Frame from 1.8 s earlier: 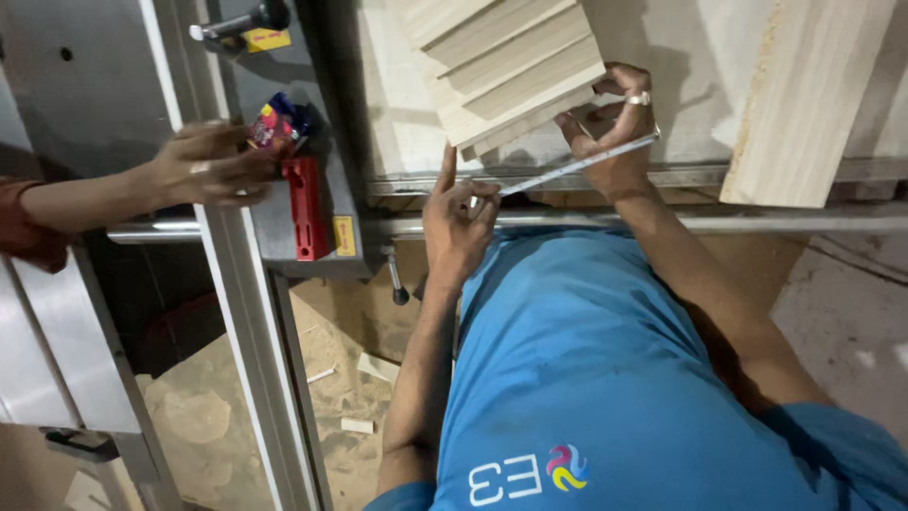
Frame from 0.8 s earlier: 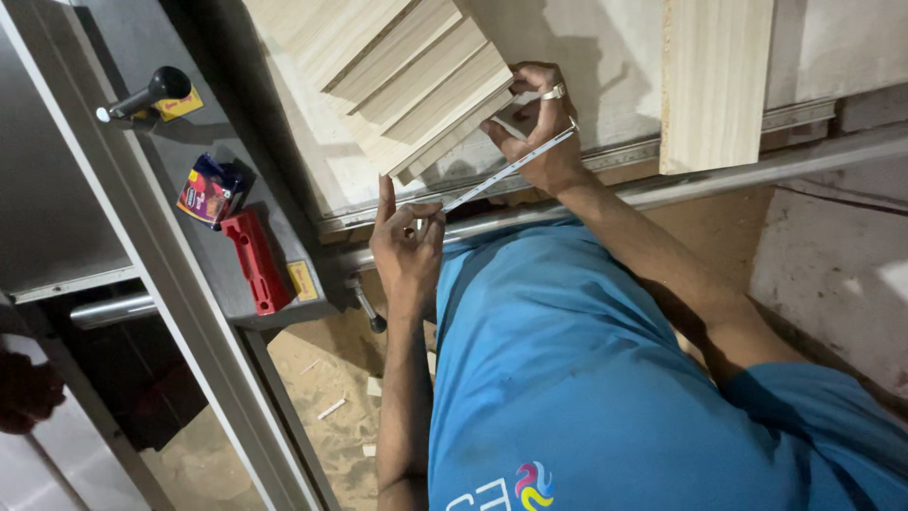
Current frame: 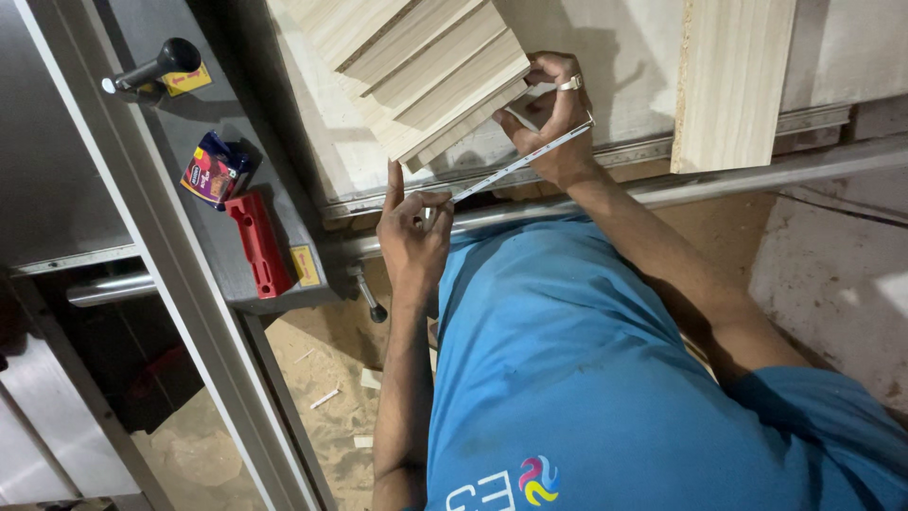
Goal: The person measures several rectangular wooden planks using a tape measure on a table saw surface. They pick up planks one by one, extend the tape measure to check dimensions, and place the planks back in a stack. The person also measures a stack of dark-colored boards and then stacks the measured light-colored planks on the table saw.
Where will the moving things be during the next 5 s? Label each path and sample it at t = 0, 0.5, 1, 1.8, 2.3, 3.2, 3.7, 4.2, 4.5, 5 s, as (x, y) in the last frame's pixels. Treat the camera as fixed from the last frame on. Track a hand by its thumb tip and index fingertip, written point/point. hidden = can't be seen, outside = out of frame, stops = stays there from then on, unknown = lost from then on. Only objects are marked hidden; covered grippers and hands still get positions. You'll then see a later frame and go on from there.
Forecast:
blue tape measure: (491, 179) (493, 177) (440, 129) (439, 117) (439, 116) (436, 115) (429, 121) (431, 119) stops
narrow light wooden plank: (733, 78) (733, 78) (733, 78) (733, 78) (733, 78) (733, 78) (733, 78) (733, 78) (733, 78) (740, 41)
left hand: (446, 210)/(448, 200) (448, 209)/(450, 200) (384, 178)/(383, 168) (374, 154)/(373, 146) (373, 156)/(373, 146) (372, 151)/(372, 145) (372, 150)/(374, 144) (374, 151)/(375, 145) (383, 157)/(377, 146) (380, 157)/(376, 147)
right hand: (494, 114)/(528, 60) (498, 113)/(533, 60) (493, 112)/(530, 60) (494, 112)/(529, 61) (493, 111)/(526, 61) (505, 96)/(533, 56) (486, 15)/outside outside outside (688, 50)/outside

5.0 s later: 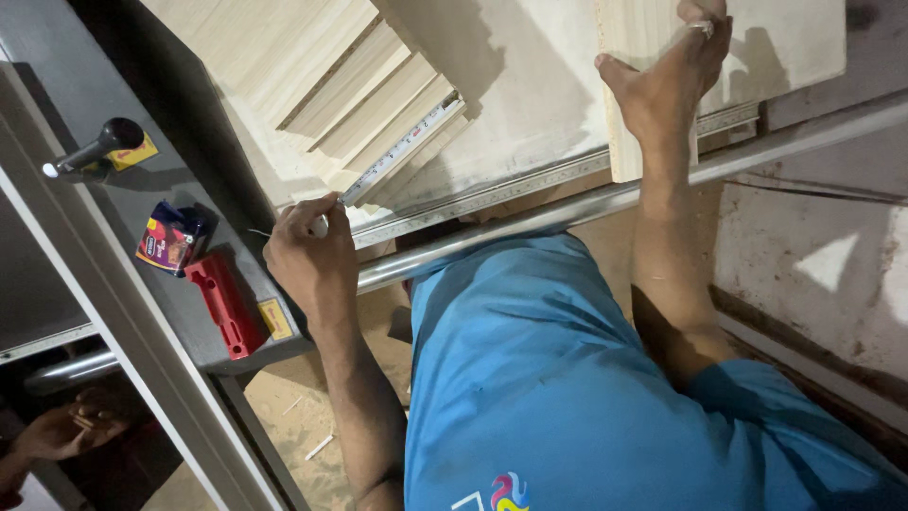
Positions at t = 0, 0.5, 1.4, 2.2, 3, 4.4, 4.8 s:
blue tape measure: (386, 162) (386, 162) (383, 164) (385, 152) (383, 151) (507, 171) (513, 166)
narrow light wooden plank: (645, 64) (647, 71) (640, 71) (620, 42) (512, 61) (530, 85) (528, 100)
left hand: (335, 203)/(330, 195) (335, 205)/(328, 198) (335, 206)/(329, 195) (332, 197)/(330, 191) (334, 201)/(328, 196) (460, 198)/(458, 195) (462, 194)/(460, 188)
right hand: (609, 71)/(682, 16) (619, 72)/(668, 28) (598, 75)/(679, 17) (581, 75)/(646, 9) (490, 117)/(533, 38) (519, 196)/(610, 105) (522, 199)/(606, 120)

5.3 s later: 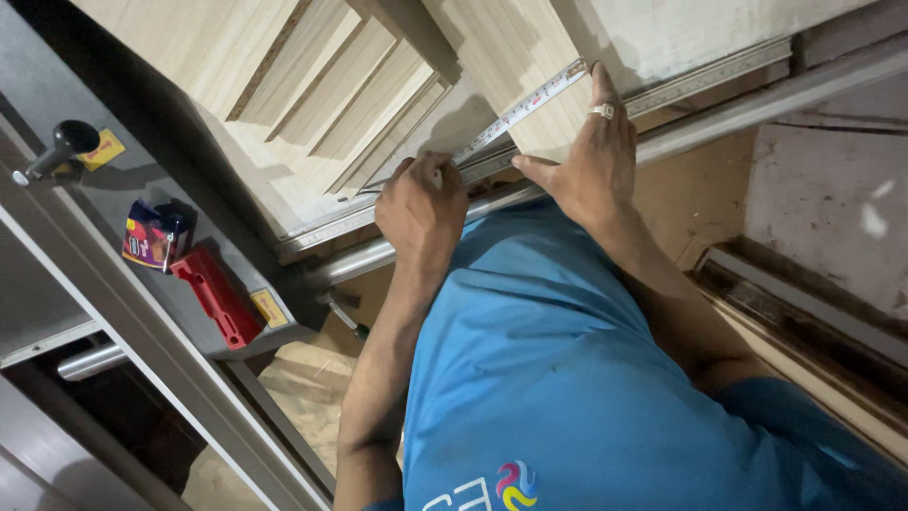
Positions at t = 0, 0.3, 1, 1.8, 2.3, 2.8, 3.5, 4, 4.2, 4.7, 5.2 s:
blue tape measure: (497, 129) (495, 130) (490, 126) (475, 122) (480, 122) (480, 120) (407, 164) (365, 136) stops
narrow light wooden plank: (514, 57) (515, 52) (506, 28) (469, 69) stops
left hand: (445, 161)/(443, 156) (448, 162)/(444, 155) (443, 161)/(439, 155) (442, 156)/(438, 151) (442, 155)/(441, 152) (441, 156)/(439, 152) (377, 192)/(376, 186) (315, 184)/(311, 175) (312, 183)/(306, 176) stops

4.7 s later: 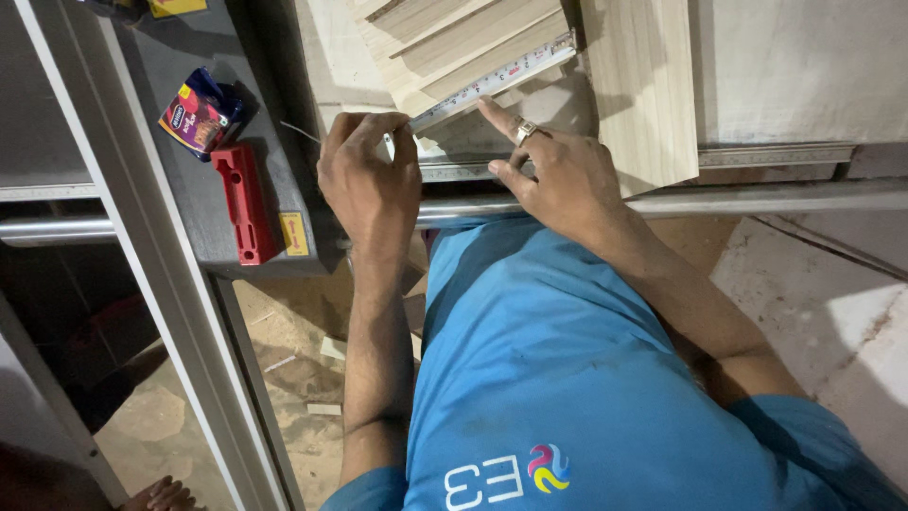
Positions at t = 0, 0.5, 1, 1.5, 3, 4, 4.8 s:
blue tape measure: (468, 95) (462, 97) (454, 96) (428, 69) (386, 187) (385, 104) (420, 159)
stack of light wooden planks: (433, 20) (433, 20) (433, 20) (433, 20) (433, 20) (433, 20) outside
left hand: (401, 124)/(399, 116) (394, 125)/(389, 117) (381, 125)/(379, 116) (374, 130)/(372, 132) (362, 139)/(353, 129) (373, 43)/outside (449, 147)/(411, 118)
right hand: (490, 171)/(482, 99) (492, 161)/(482, 94) (492, 163)/(481, 93) (489, 160)/(480, 87) (487, 158)/(480, 80) outside (538, 63)/(553, 48)

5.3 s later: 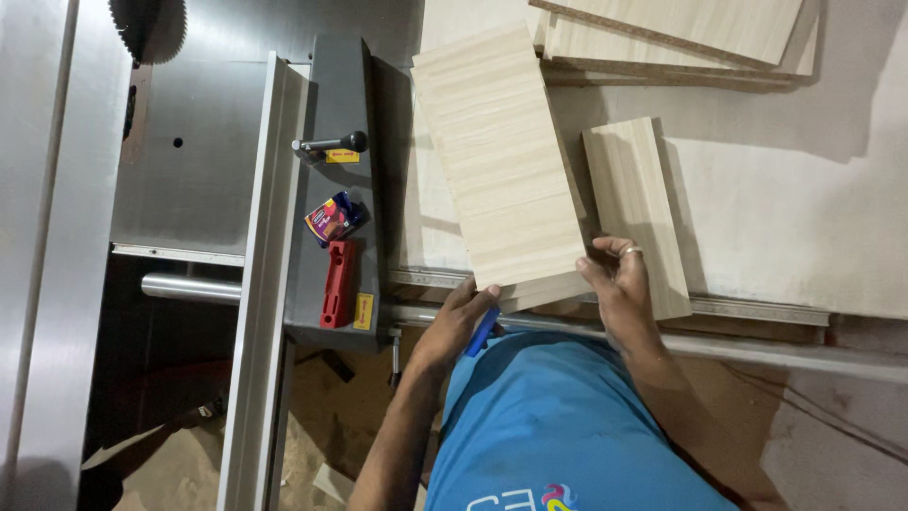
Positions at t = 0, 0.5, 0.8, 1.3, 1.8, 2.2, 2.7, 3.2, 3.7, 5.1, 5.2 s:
blue tape measure: (482, 331) (479, 339) (473, 352) (467, 357) (473, 358) (469, 333) (389, 256) (418, 258) (409, 263) (131, 309) (109, 327)
stack of light wooden planks: (504, 170) (508, 186) (507, 204) (518, 222) (518, 222) (519, 180) (537, 172) (533, 179) (443, 125) (5, 225) (26, 234)
left hand: (494, 285)/(499, 283) (499, 293)/(504, 287) (503, 315)/(503, 292) (502, 316)/(493, 297) (509, 318)/(513, 295) (497, 292)/(506, 285) (394, 211)/(411, 236) (449, 219)/(456, 235) (425, 234)/(443, 252) (67, 286)/(79, 286) (57, 300)/(54, 300)
right hand: (580, 260)/(595, 242) (578, 241)/(568, 236) (581, 263)/(567, 259) (580, 280)/(566, 277) (586, 275)/(577, 265) (593, 247)/(585, 234) (604, 229)/(609, 242) (597, 239)/(612, 252) (545, 207)/(550, 219) (95, 254)/(130, 240) (137, 276)/(155, 264)

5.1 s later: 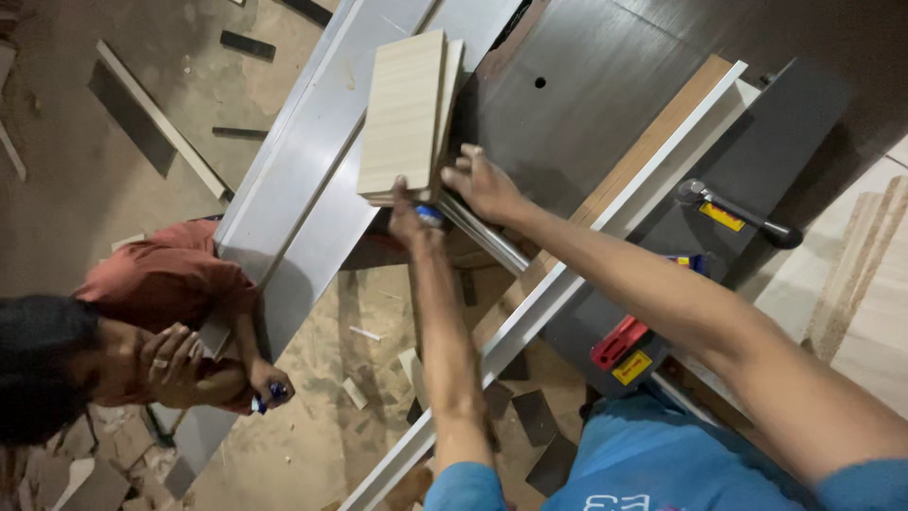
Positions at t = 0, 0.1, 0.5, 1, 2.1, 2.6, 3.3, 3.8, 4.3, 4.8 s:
blue tape measure: (427, 216) (400, 216) (330, 220) (741, 409) (776, 404) (779, 402) (816, 497) (849, 431) (863, 434) (863, 436)
stack of light wooden planks: (407, 119) (398, 117) (392, 110) (524, 215) hidden hidden hidden hidden hidden hidden
left hand: (400, 175)/(400, 173) (380, 176)/(374, 171) (335, 166)/(336, 193) (766, 425)/(760, 376) (788, 411)/(797, 382) (791, 409)/(795, 384) outside/(828, 460) (778, 407)/(742, 385) (788, 407)/(752, 388) (788, 409)/(753, 391)
right hand: (445, 173)/(464, 163) (475, 219)/(482, 205) (692, 401)/(678, 363) outside outside outside outside/(830, 502) outside outside (888, 458)/(904, 476)

